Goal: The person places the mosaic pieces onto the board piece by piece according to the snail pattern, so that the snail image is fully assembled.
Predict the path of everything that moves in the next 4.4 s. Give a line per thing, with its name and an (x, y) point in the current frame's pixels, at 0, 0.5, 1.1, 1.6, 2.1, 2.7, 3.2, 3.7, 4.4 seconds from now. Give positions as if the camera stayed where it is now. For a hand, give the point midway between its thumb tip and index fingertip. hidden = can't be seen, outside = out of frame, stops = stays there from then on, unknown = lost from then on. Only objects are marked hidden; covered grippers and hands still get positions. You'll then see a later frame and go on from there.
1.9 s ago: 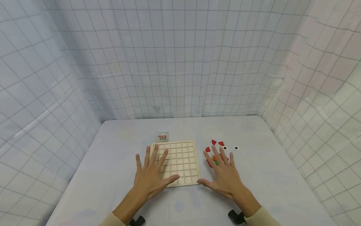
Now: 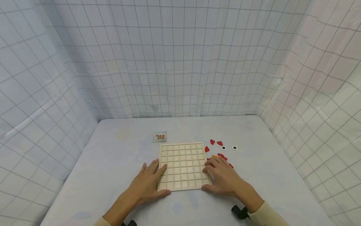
white eye tile with black dot: (224, 148) (224, 148) (224, 148) (224, 148) (224, 148) (222, 147) (211, 146) (192, 149) (177, 153)
right hand: (198, 179) (212, 152) (216, 150) (216, 150) (216, 150) (214, 148) (203, 147) (185, 151) (170, 154)

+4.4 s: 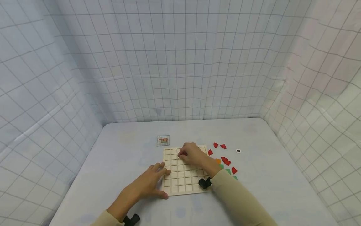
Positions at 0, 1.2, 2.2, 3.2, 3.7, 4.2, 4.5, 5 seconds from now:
white eye tile with black dot: (239, 151) (239, 151) (238, 151) (211, 149) (197, 152) (189, 154) (188, 155) (186, 156)
right hand: (173, 157) (198, 152) (230, 150) (203, 150) (190, 153) (183, 157) stops

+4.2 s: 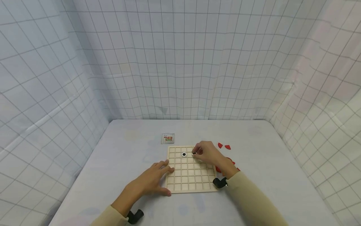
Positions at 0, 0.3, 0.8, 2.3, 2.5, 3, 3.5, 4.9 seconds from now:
right hand: (188, 155) (186, 156) (186, 155) (183, 154) (183, 154) (185, 155) (191, 152) (211, 146)

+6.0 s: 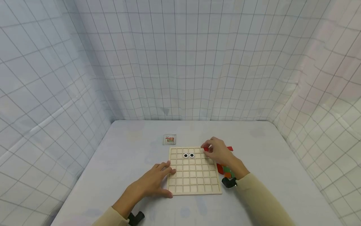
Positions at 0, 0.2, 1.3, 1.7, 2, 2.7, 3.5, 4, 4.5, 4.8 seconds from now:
red quarter-circle tile: (206, 149) (203, 150) (190, 157) (187, 160) stops
right hand: (198, 151) (194, 152) (183, 156) (181, 158) (180, 159) (179, 159) (179, 162) (194, 155) (208, 152) (209, 154)

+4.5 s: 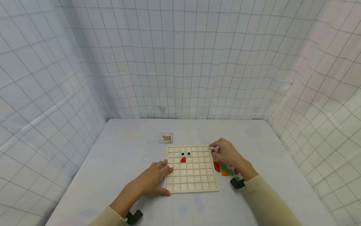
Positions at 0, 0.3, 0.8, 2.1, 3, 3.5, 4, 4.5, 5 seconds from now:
red quarter-circle tile: (213, 152) (213, 152) (213, 152) hidden (206, 150) (192, 158) (190, 158) stops
right hand: (205, 151) (206, 152) (206, 154) (207, 153) (198, 151) (185, 156) (183, 156) stops

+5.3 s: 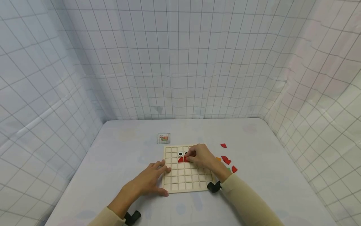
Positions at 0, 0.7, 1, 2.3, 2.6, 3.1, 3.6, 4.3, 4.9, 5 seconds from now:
right hand: (180, 158) (181, 160) (181, 160) (209, 162) (214, 165) (215, 166) (215, 165) (214, 165) (211, 163) (209, 163)

